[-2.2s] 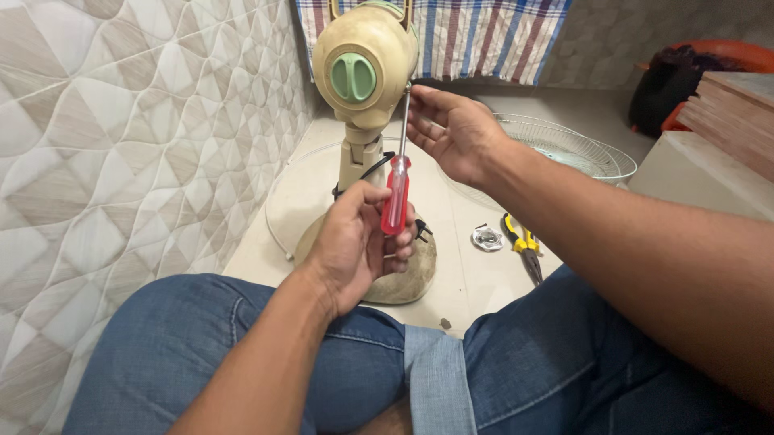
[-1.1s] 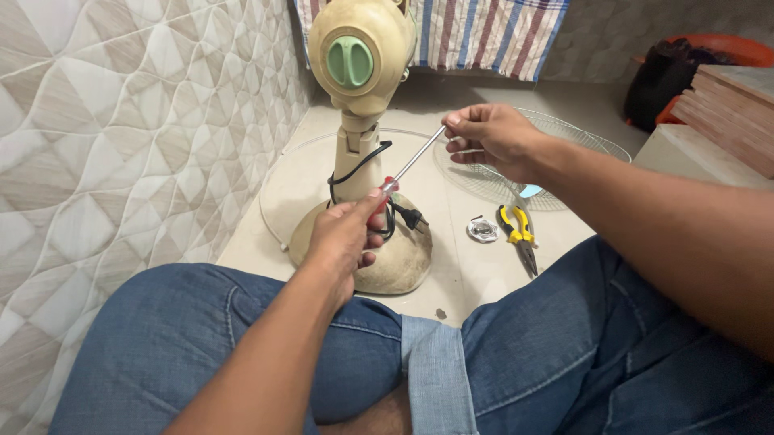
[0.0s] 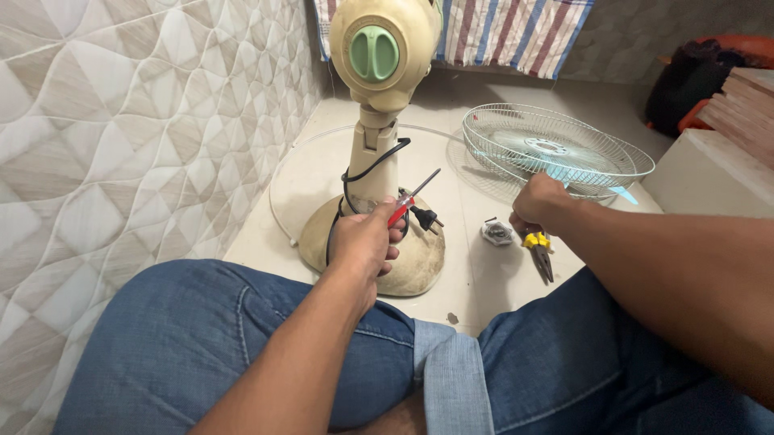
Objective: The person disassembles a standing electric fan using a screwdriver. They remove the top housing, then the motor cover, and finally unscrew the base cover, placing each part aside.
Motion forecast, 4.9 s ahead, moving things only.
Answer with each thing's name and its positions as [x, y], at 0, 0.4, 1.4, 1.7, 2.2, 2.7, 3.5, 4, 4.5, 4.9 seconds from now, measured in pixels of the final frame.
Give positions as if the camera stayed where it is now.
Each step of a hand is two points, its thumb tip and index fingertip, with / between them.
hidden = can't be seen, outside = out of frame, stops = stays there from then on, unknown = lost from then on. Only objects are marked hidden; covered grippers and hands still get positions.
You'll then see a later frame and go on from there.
red-handled screwdriver: [405, 201] [410, 195] [462, 178] [467, 179] [468, 187] [490, 137] [435, 73] [431, 83] [448, 87] [439, 89]
beige fan stand with cord: [371, 184] [371, 184] [379, 200] [371, 196] [346, 194] stops
beige motor housing with handle: [383, 42] [383, 42] [380, 41] [383, 39] [351, 48] [345, 50] [363, 48] stops
round green motor cover plate: hidden hidden [437, 20] [444, 28] [415, 54] [411, 55] [417, 49] [404, 40] stops
left hand: [391, 201]/[401, 228] [410, 206]/[415, 227] [404, 158]/[345, 134] [394, 164]/[354, 137] [347, 169]/[343, 137] [325, 81]/[248, 40] [394, 38]/outside [389, 20]/outside [391, 88]/outside [393, 89]/outside
right hand: [517, 205]/[517, 215] [424, 186]/[418, 218] [467, 158]/[456, 168] [459, 156]/[449, 168] [459, 161]/[452, 173] [460, 94]/[461, 99] outside/[379, 47] outside/[391, 57] outside/[405, 65] outside/[398, 66]

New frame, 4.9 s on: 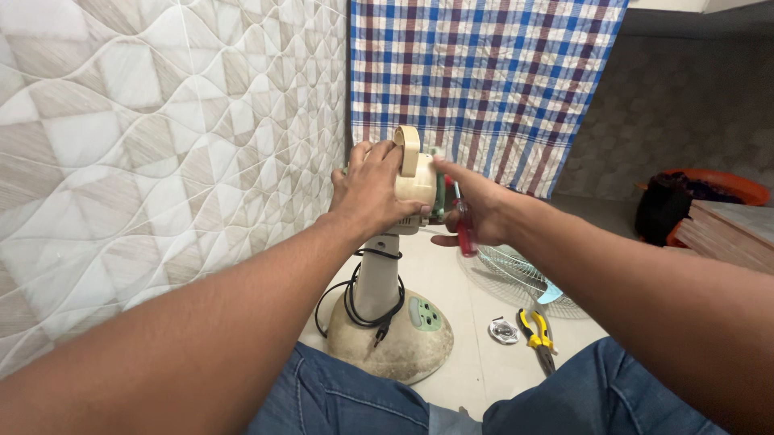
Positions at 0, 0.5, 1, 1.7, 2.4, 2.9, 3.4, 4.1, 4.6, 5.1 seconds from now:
red-handled screwdriver: [463, 217] [489, 229] [518, 255] [569, 272] [522, 297] [479, 305] [473, 315] [474, 318] [480, 302] [476, 260]
beige fan stand with cord: [377, 284] [377, 284] [377, 284] [377, 284] [377, 284] [389, 273] [388, 275] [395, 279] [398, 279] [390, 260]
beige motor housing with handle: [403, 185] [402, 183] [400, 179] [400, 179] [400, 179] [400, 179] [400, 178] [407, 177] [409, 176] [386, 172]
round green motor cover plate: [440, 191] [487, 188] [533, 209] [579, 262] [585, 279] stops
left hand: [428, 217]/[401, 155] [430, 216]/[401, 153] [402, 214]/[373, 158] [357, 298]/[349, 308] [361, 297]/[361, 305] [385, 288]/[377, 287] [387, 292]/[371, 266] [412, 267]/[373, 247] [417, 248]/[352, 219] [395, 184]/[342, 144]
right hand: [440, 156]/[431, 198] [503, 167]/[464, 197] [564, 197]/[488, 202] [607, 256]/[567, 257] [521, 271]/[513, 267] [468, 301]/[461, 302] [462, 313]/[462, 318] [464, 319]/[464, 319] [466, 302]/[470, 302] [458, 257]/[464, 257]

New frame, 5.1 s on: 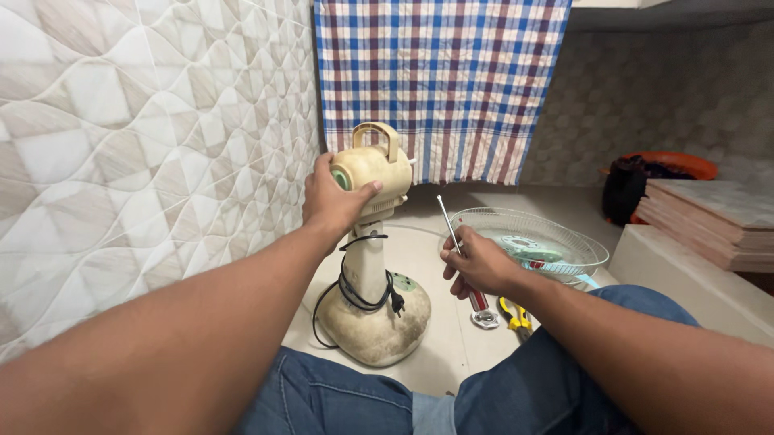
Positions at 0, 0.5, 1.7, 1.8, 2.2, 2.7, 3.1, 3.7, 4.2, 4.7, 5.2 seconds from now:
red-handled screwdriver: [461, 254] [468, 244] [470, 274] [472, 282] [463, 239] [472, 257] [496, 300] [486, 287] [488, 281] [481, 280] [489, 314]
beige motor housing with handle: [373, 178] [334, 186] [432, 272] [435, 277] [443, 277] [458, 299] [465, 320] [459, 309] [459, 300] [456, 312] [446, 301]
left hand: [380, 187]/[330, 154] [316, 187]/[282, 183] [392, 263]/[421, 292] [393, 274]/[413, 294] [416, 305]/[424, 315] [424, 329]/[429, 339] [411, 332]/[416, 359] [421, 331]/[433, 338] [419, 324]/[435, 330] [425, 330]/[438, 337] [406, 296]/[425, 316]
right hand: [444, 252]/[449, 252] [451, 240]/[457, 243] [451, 245]/[444, 260] [454, 252]/[446, 261] [457, 243]/[439, 250] [465, 267]/[455, 278] [473, 284]/[469, 303] [475, 283]/[469, 294] [479, 280]/[469, 288] [470, 277]/[461, 295] [478, 289]/[466, 304]

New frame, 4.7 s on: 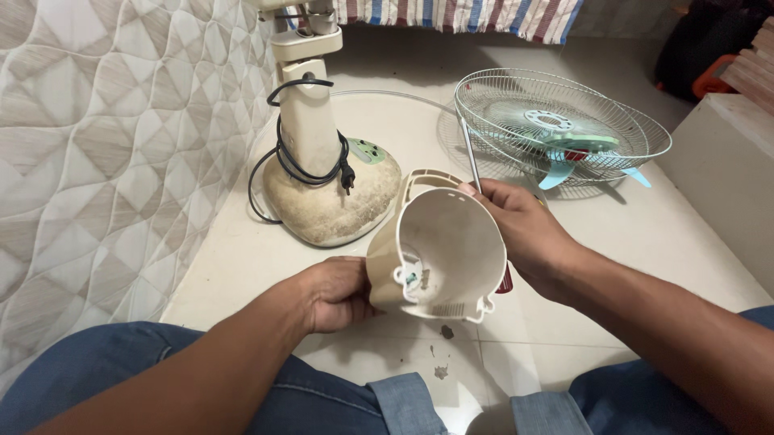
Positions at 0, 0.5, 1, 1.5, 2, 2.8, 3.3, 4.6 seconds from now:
red-handled screwdriver: [480, 193] [487, 240] [478, 242] [498, 209] [455, 204] [432, 217] [430, 221] [424, 221]
beige motor housing with handle: [438, 251] [422, 229] [414, 208] [396, 213] [405, 227] [415, 239] [415, 238] [421, 244]
left hand: [393, 262]/[412, 271] [363, 218]/[394, 241] [379, 216]/[391, 224] [364, 218]/[372, 221] [371, 224]/[372, 234] [380, 224]/[374, 244] [380, 225]/[373, 245] [383, 238]/[389, 241]
right hand: [463, 189]/[447, 215] [473, 203]/[453, 225] [480, 211]/[461, 223] [487, 227]/[462, 165] [471, 204]/[474, 197] [448, 209]/[451, 189] [442, 217]/[447, 195] [433, 194]/[426, 170]

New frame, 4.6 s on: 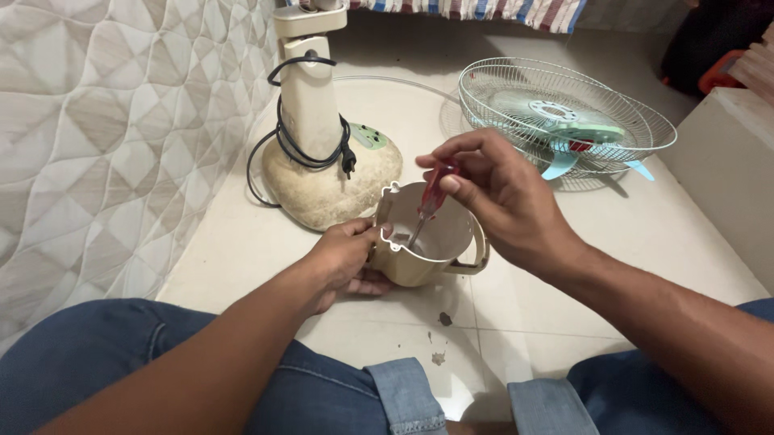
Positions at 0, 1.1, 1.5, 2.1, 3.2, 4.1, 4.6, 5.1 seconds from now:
right hand: [439, 179]/[432, 155] [439, 185]/[416, 169] [434, 196]/[424, 181] [445, 184]/[430, 172] [442, 183]/[435, 173] [439, 186]/[442, 178] [439, 185]/[431, 180] [440, 184]/[431, 178]

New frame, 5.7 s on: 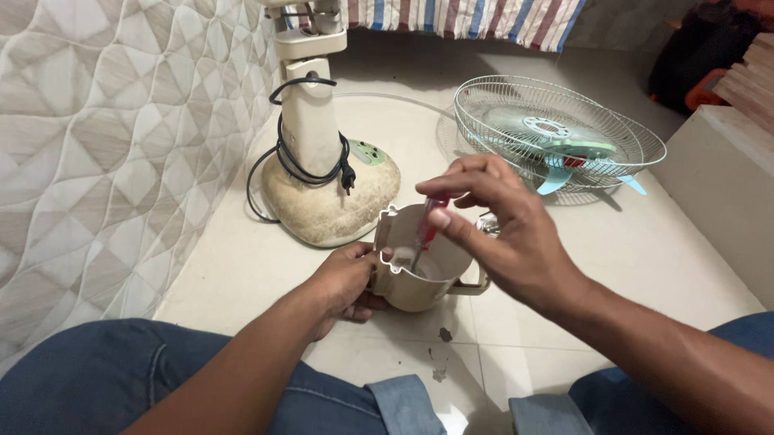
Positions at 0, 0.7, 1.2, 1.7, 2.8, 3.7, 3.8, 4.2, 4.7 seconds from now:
right hand: [435, 219]/[425, 195] [447, 204]/[432, 182] [458, 200]/[432, 188] [454, 205]/[432, 189] [449, 210]/[431, 192] [447, 213]/[432, 201] [459, 205]/[435, 190] [451, 210]/[443, 195] [464, 201]/[432, 180]

